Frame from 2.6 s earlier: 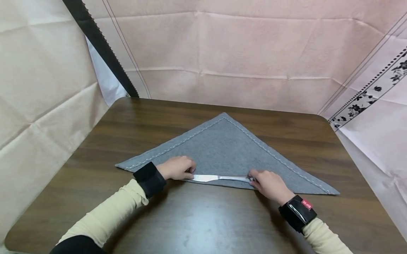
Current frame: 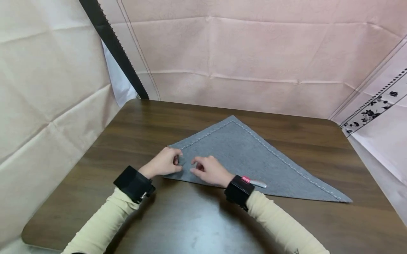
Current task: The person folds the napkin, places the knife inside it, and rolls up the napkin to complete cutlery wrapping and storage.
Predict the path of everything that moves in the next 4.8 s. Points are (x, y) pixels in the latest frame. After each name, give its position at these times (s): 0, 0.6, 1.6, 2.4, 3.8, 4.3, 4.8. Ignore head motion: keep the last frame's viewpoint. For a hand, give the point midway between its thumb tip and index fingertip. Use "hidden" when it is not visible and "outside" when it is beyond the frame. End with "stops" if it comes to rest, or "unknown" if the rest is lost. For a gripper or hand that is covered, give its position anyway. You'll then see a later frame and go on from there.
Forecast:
left hand: (180, 164) (182, 160) (196, 170) (200, 172) (218, 163) (211, 187) (220, 187)
right hand: (191, 168) (197, 158) (249, 168) (259, 187) stops

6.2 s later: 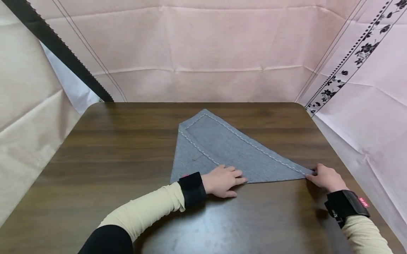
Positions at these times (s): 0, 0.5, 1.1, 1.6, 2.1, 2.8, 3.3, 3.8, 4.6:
gray cloth napkin: (214, 151) (214, 151) (211, 149) (205, 149) stops
left hand: (240, 188) (240, 190) (242, 190) (241, 190) (204, 147) (178, 174) (175, 182) (184, 181) (190, 183)
right hand: (308, 175) (308, 165) (261, 129) (222, 134) (207, 144) (238, 181) (242, 183) (238, 183) (226, 168)

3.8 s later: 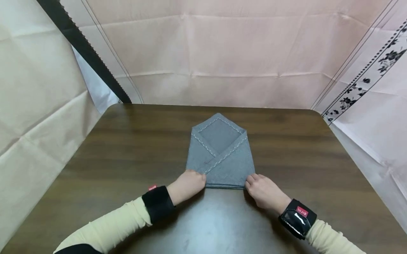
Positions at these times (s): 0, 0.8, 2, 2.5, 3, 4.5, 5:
left hand: (197, 182) (202, 185) (204, 183) (203, 182) (199, 175) (193, 172) (192, 167)
right hand: (250, 188) (238, 172) (236, 185) (240, 183) (244, 176) (248, 170) (250, 167)

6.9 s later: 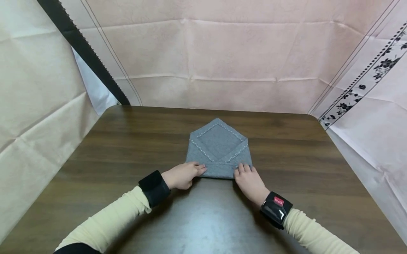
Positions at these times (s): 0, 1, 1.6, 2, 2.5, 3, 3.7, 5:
left hand: (198, 174) (198, 173) (192, 167) (190, 165) (190, 162) (188, 162) (214, 176) (201, 171)
right hand: (239, 173) (244, 178) (247, 175) (247, 172) (249, 168) (248, 165) (235, 168) (241, 176)

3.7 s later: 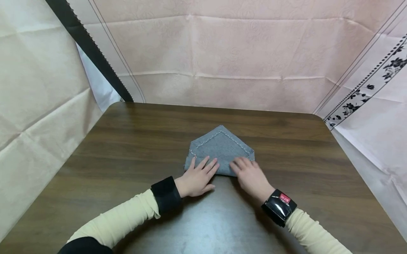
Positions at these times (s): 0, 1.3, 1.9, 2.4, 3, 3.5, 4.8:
gray cloth napkin: (221, 155) (220, 158) (221, 159) (221, 157) (221, 156) (220, 155) (220, 165)
left hand: (216, 175) (202, 170) (191, 166) (190, 157) (191, 153) (190, 152) (189, 169)
right hand: (237, 168) (243, 176) (249, 175) (250, 166) (250, 160) (249, 158) (250, 174)

